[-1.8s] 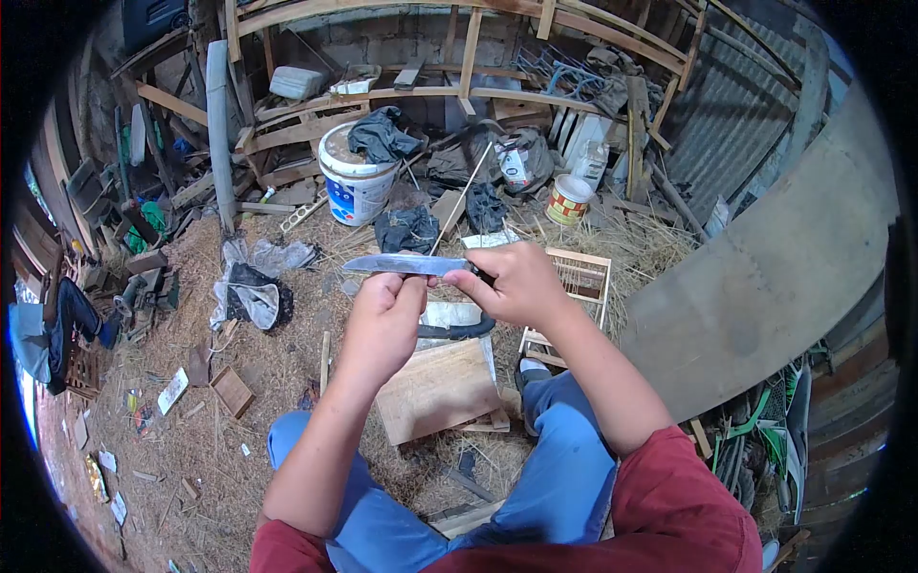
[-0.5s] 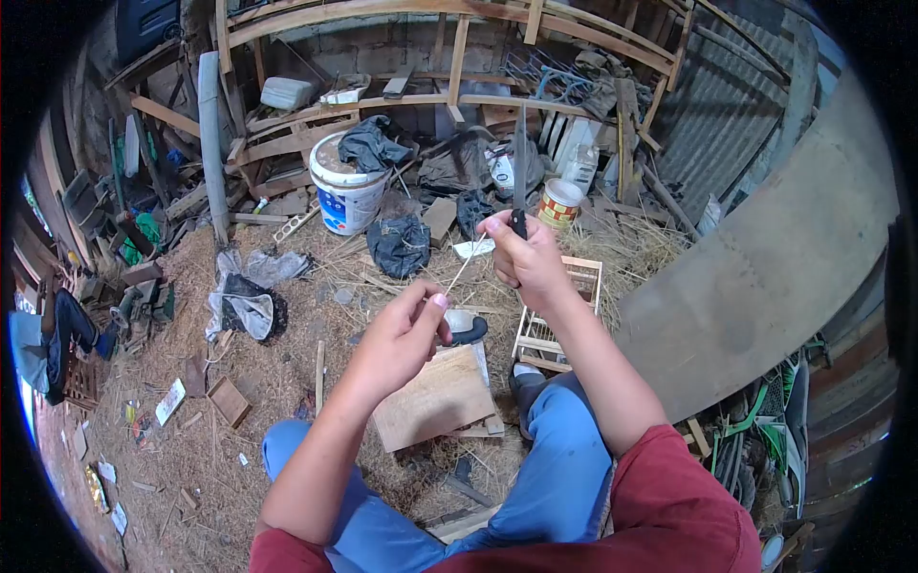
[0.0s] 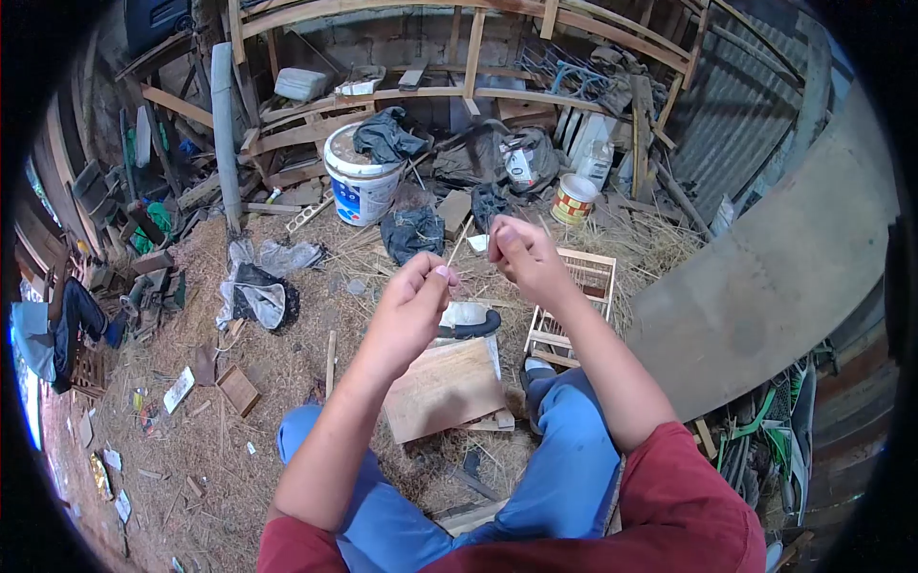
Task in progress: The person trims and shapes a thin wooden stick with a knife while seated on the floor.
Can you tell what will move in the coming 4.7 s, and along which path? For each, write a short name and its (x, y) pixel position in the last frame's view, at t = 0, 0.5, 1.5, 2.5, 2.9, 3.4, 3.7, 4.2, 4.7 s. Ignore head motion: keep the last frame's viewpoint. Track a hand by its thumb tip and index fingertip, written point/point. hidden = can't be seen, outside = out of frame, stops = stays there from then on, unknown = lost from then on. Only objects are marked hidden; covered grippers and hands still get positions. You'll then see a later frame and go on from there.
black-handled knife: (501, 215) (441, 254) (449, 254) (447, 247) (442, 257) (439, 260) (438, 268) (457, 240) (455, 239)
thin wooden stick: (458, 245) (450, 242) (459, 239) (450, 231) (439, 233) (439, 234) (447, 240) (452, 250) (448, 250)
left hand: (447, 271)/(457, 282) (445, 274)/(454, 276) (453, 267)/(448, 284) (444, 268)/(452, 265) (433, 267)/(446, 270) (432, 271)/(440, 271) (437, 271)/(448, 276) (441, 277)/(453, 283) (440, 275)/(454, 285)
right hand: (500, 222)/(494, 250) (463, 272)/(476, 276) (472, 274)/(511, 270) (468, 270)/(498, 270) (465, 272)/(498, 272) (463, 278)/(493, 275) (459, 283)/(491, 279) (482, 250)/(506, 259) (473, 267)/(497, 268)

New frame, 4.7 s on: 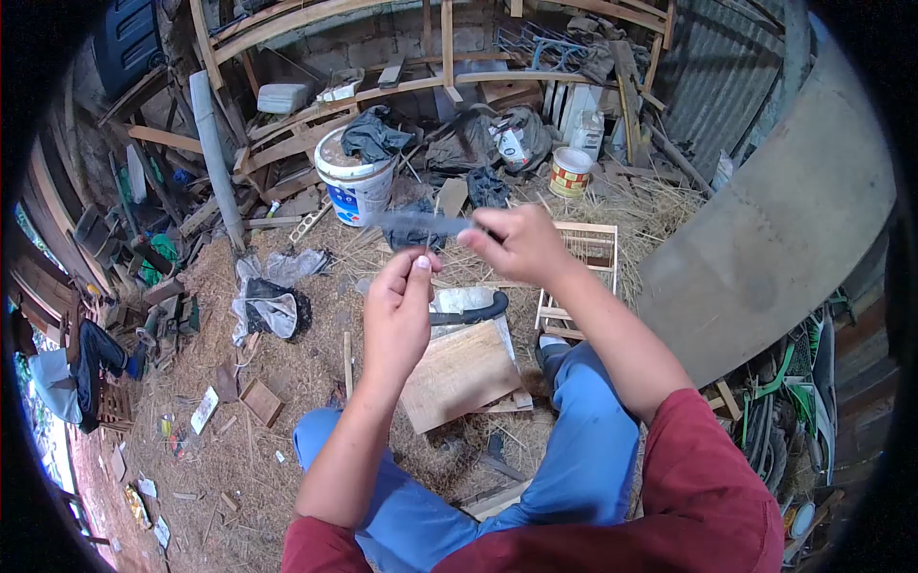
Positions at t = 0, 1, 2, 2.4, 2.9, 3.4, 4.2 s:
black-handled knife: (438, 225) (443, 221) (452, 209) (444, 213) (441, 243) (436, 206) (437, 242)
right hand: (457, 250)/(484, 248) (458, 239)/(483, 240) (463, 230)/(489, 240) (458, 228)/(479, 240) (449, 263)/(476, 254) (457, 233)/(467, 243) (458, 257)/(476, 262)

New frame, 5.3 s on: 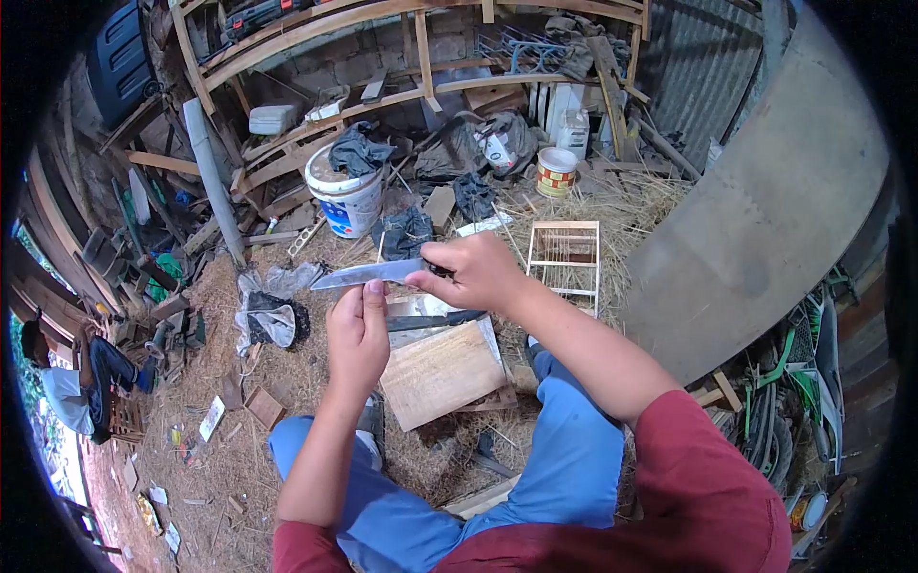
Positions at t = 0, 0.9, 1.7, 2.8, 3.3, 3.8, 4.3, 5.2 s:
black-handled knife: (390, 271) (391, 275) (397, 262) (380, 257) (380, 270) (377, 276) (373, 273) (382, 251)
thin wooden stick: (380, 252) (376, 255) (391, 246) (366, 252) (376, 255) (375, 260) (371, 260) (359, 267)
left hand: (374, 284)/(387, 298) (373, 284)/(385, 301) (380, 272)/(384, 301) (363, 282)/(362, 274) (372, 286)/(381, 281) (374, 284)/(379, 301) (367, 282)/(373, 304) (360, 285)/(370, 284)
right hand: (411, 281)/(447, 271) (408, 285)/(443, 275) (418, 276)/(461, 266) (391, 277)/(430, 271) (397, 283)/(432, 276) (395, 287)/(437, 275) (390, 289)/(433, 276) (396, 270)/(433, 267)

